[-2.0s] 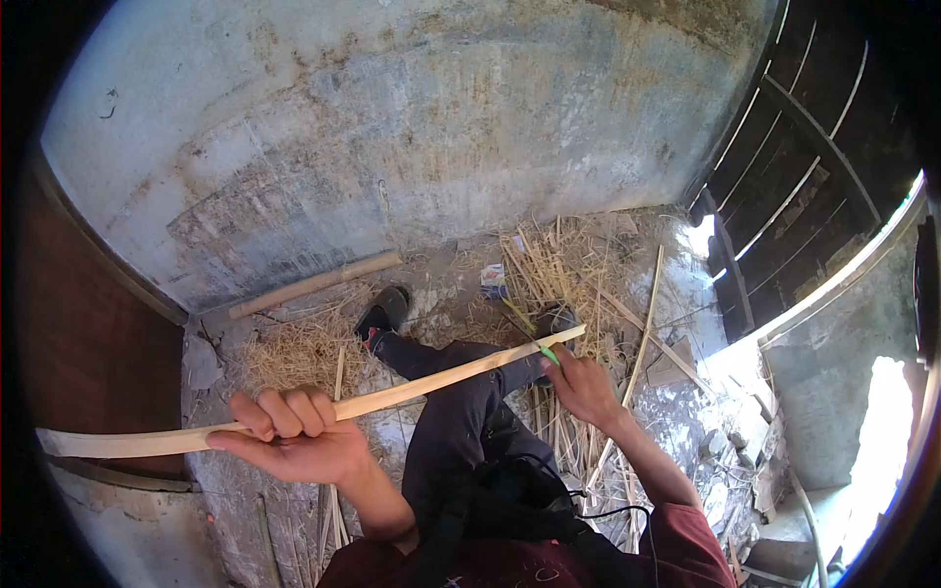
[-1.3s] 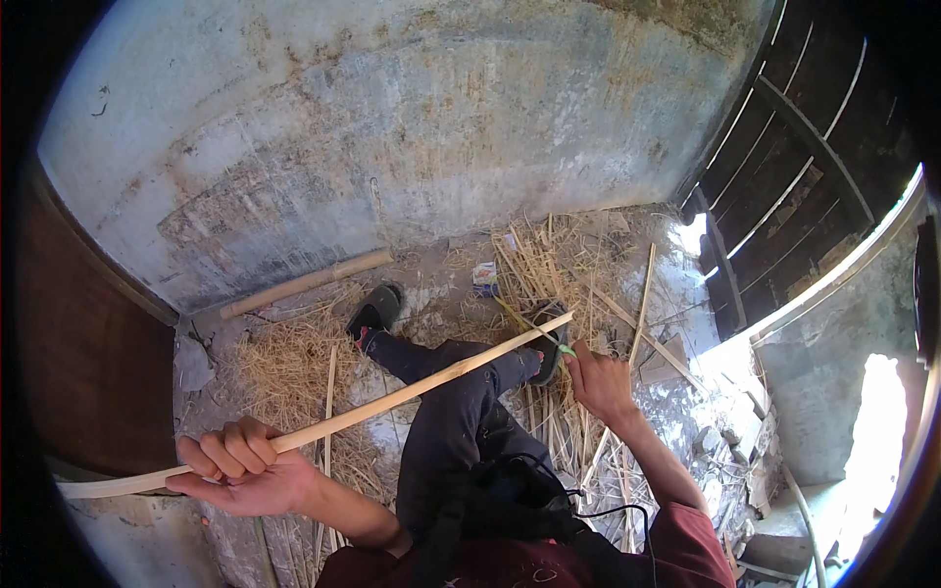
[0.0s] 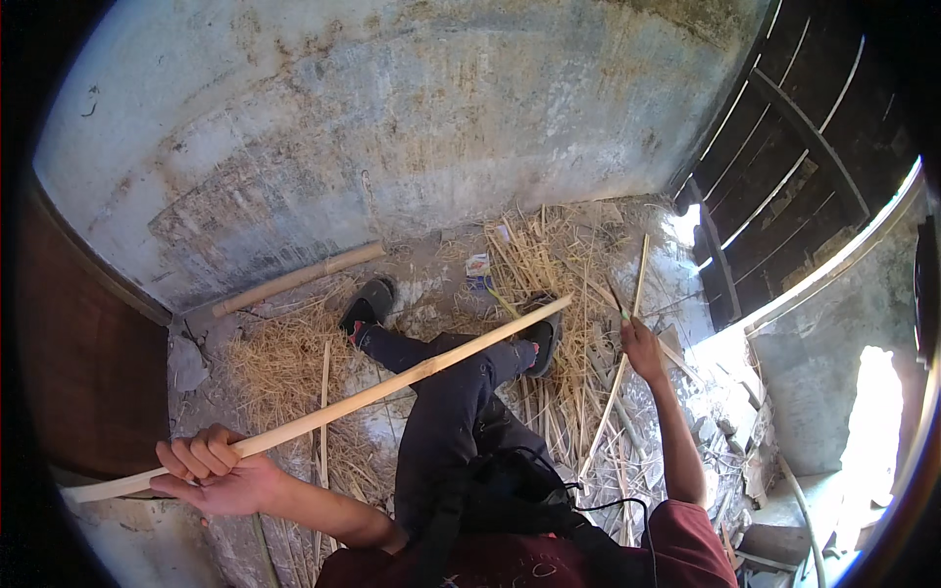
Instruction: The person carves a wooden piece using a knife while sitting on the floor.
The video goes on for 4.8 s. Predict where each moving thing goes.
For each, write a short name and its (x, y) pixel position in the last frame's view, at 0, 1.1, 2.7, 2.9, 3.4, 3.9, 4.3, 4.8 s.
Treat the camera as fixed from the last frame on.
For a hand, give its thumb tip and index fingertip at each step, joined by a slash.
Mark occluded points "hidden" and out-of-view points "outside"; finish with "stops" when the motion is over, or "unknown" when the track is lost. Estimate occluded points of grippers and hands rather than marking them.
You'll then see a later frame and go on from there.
long pale bamboo strip: (379, 391) (397, 380) (254, 366) (240, 361) (266, 368) (252, 386) (284, 411) (314, 418)
green-handled knife: (622, 310) (565, 298) (462, 339) (460, 340) (456, 358) (434, 393) stops
left hand: (150, 483)/(188, 479) (197, 379)/(224, 377) unknown
right hand: (624, 324)/(629, 332) (564, 318)/(567, 329) (448, 372)/(450, 360) (448, 372)/(450, 358) (445, 379)/(455, 369) (459, 426)/(450, 432) (453, 447)/(452, 428) (460, 437)/(459, 412)

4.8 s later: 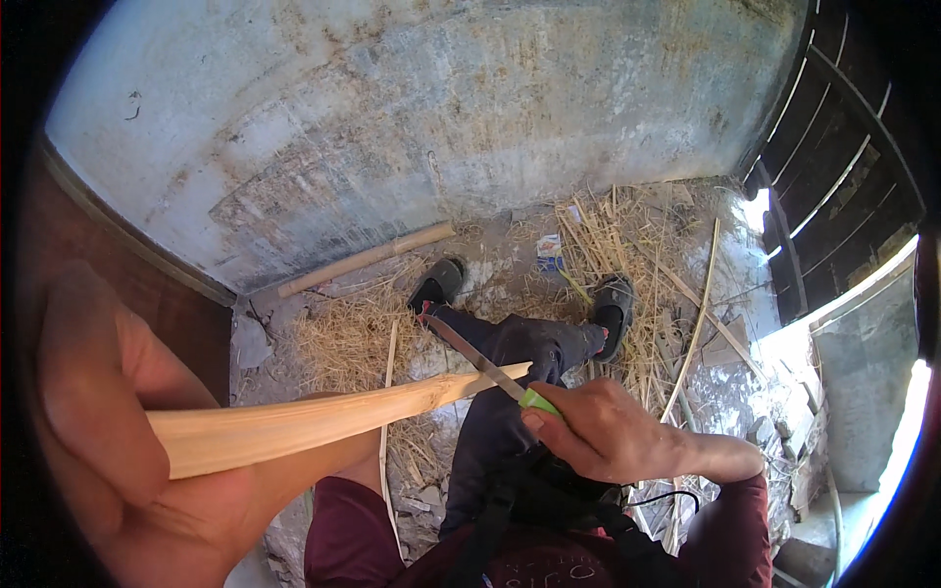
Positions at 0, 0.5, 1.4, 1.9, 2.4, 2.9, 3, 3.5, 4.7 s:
long pale bamboo strip: (375, 409) (359, 387) (389, 423) (381, 426) (378, 425) (370, 423) (364, 427) (368, 425) (369, 438)
green-handled knife: (506, 382) (514, 355) (487, 387) (469, 388) (476, 393) (505, 379) (517, 380) (545, 374) (453, 429)
right hand: (528, 425)/(530, 399) (541, 390)/(545, 371) (510, 421)/(536, 396) (496, 427)/(522, 406) (499, 427)/(521, 404) (522, 404)/(544, 391) (526, 408)/(545, 395) (558, 398)/(573, 384) (482, 466)/(504, 433)

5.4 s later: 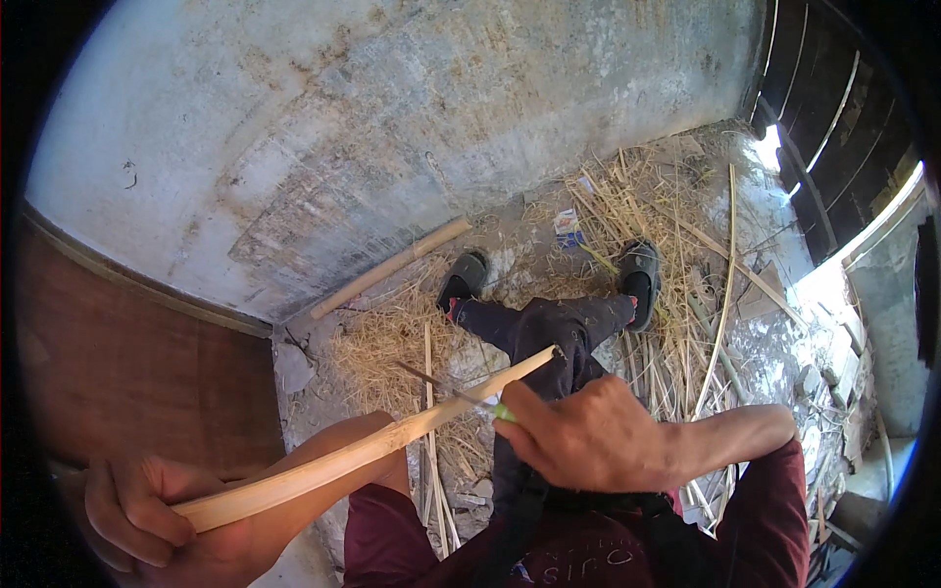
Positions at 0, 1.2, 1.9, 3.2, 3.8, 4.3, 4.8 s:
long pale bamboo strip: (382, 441) (382, 446) (382, 446) (382, 455) (383, 453) (381, 458) (377, 460)
green-handled knife: (473, 400) (538, 365) (569, 354) (538, 370) (568, 362) (560, 365) (519, 395)
right hand: (510, 423)/(530, 403) (553, 391)/(566, 377) (579, 373)/(591, 357) (555, 396)/(568, 379) (579, 382)/(590, 365) (569, 385)/(579, 365) (528, 416)/(539, 391)

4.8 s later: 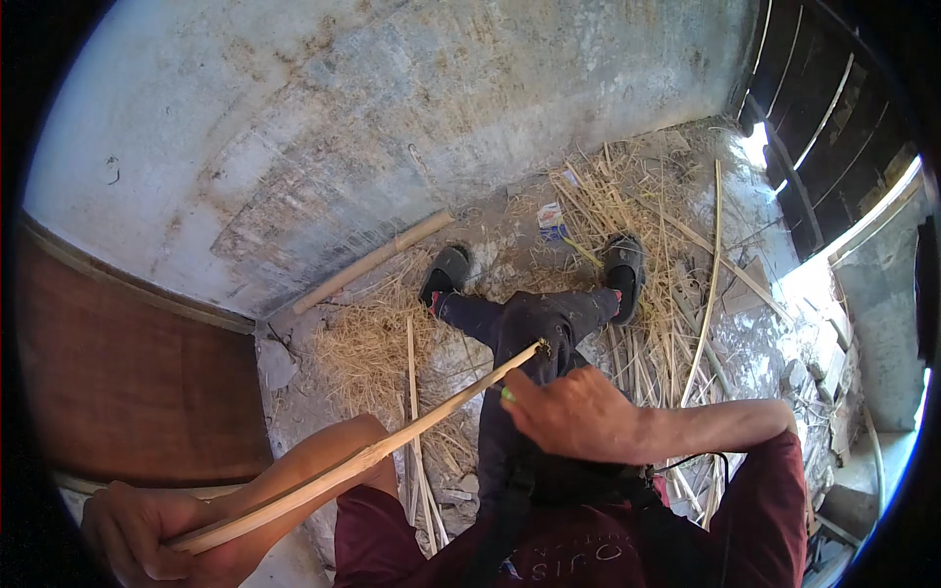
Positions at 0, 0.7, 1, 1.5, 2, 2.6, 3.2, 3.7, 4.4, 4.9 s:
long pale bamboo strip: (360, 460) (363, 455) (362, 450) (357, 451) (327, 440) (326, 443) (349, 442) (349, 442) (352, 430) (351, 429)
green-handled knife: (503, 391) (555, 356) (518, 351) (562, 348) (572, 363) (574, 303) (614, 280) (618, 282) (615, 286) (562, 345)
left hand: (118, 511)/(97, 486) (131, 530)/(99, 480) (126, 533)/(108, 479) (121, 540)/(128, 492) (121, 518)/(135, 521) (129, 519)/(149, 526) (156, 509)/(172, 516) (154, 516)/(176, 525) (158, 498)/(173, 505) (155, 494)/(169, 500)
right hand: (513, 413)/(524, 387) (558, 380)/(568, 361) (543, 382)/(553, 359) (576, 366)/(586, 352) (582, 364)/(588, 357) (592, 309)/(594, 295) (624, 295)/(623, 289) (627, 299)/(627, 293) (613, 327)/(616, 317) (596, 356)/(600, 349)

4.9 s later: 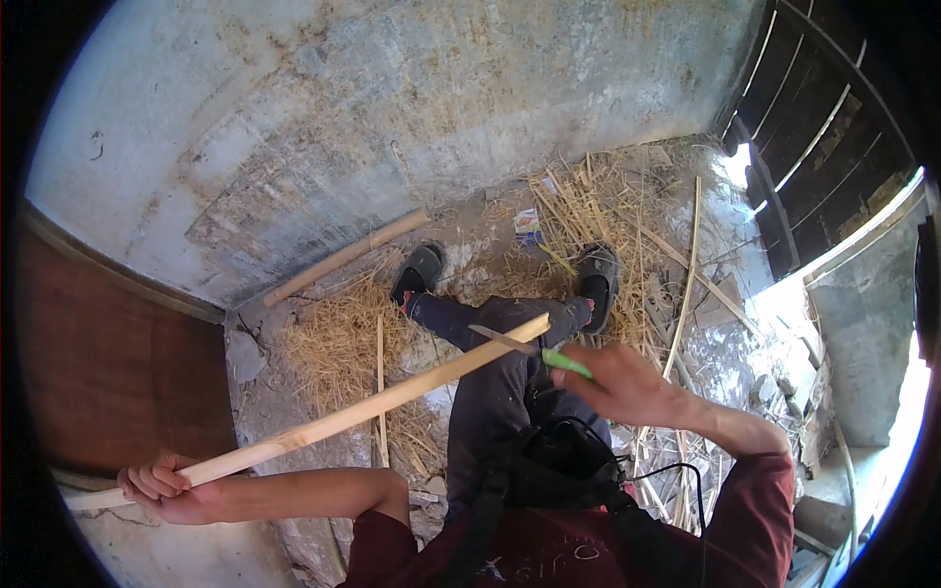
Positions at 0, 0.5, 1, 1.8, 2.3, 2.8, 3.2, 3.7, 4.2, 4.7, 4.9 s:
long pale bamboo strip: (321, 428) (320, 425) (366, 413) (475, 347) (500, 399) (521, 372) (501, 314) (512, 343) (514, 347) (528, 355) (522, 348)
green-handled knife: (538, 353) (661, 277) (591, 286) (633, 272) (647, 267) (653, 297) (667, 294) (628, 307) (628, 299) (684, 254) (690, 255)
left hand: (125, 490)/(138, 496) (129, 483)/(141, 488) (176, 444)/(191, 450) (404, 408)/(400, 395) (478, 432)/(458, 418) (482, 399)/(473, 424) (460, 374)/(464, 405) (477, 376)/(467, 398) (478, 381)/(470, 405) (476, 390)/(474, 420) (480, 388)/(479, 424)
right hand: (572, 366)/(576, 359) (597, 335)/(592, 323) (585, 320)/(588, 311) (621, 306)/(646, 305) (640, 290)/(659, 289) (663, 320)/(640, 325) (661, 293)/(646, 301) (631, 321)/(625, 332) (648, 307)/(634, 326) (683, 280)/(671, 282) (693, 284)/(679, 285)

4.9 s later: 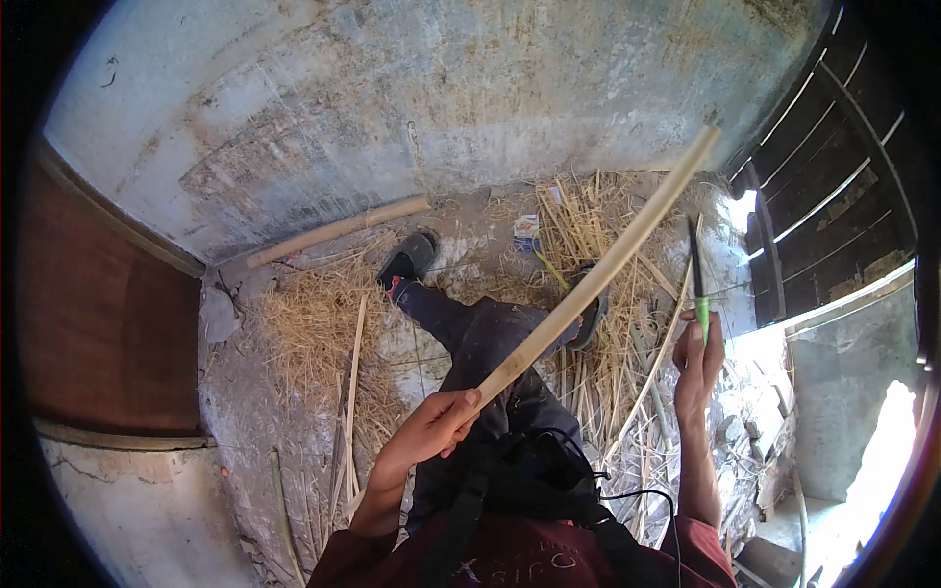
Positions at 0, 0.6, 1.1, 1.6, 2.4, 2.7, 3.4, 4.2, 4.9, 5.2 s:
long pale bamboo strip: (522, 357) (539, 352) (547, 352) (548, 360) (552, 353) (553, 354) (553, 348) (558, 347) (561, 338) (559, 337)
green-handled knife: (700, 294) (572, 358) (558, 370) (563, 369) (569, 368) (570, 366) (569, 371) (619, 308) (663, 259) (585, 354)
left hand: (474, 392)/(466, 428) (496, 402)/(499, 422) (500, 410)/(501, 430) (512, 427)/(509, 435) (508, 425)/(501, 429) (512, 428)/(504, 421) (507, 430)/(505, 428) (503, 432)/(504, 427) (492, 433)/(480, 456) (499, 436)/(480, 457)
right hand: (698, 323)/(683, 320) (588, 407)/(600, 384) (578, 399)/(593, 380) (583, 390)/(588, 370) (569, 384)/(591, 366) (568, 380)/(593, 367) (568, 381)/(595, 368) (616, 319)/(633, 323) (662, 273)/(664, 290) (591, 359)/(616, 347)

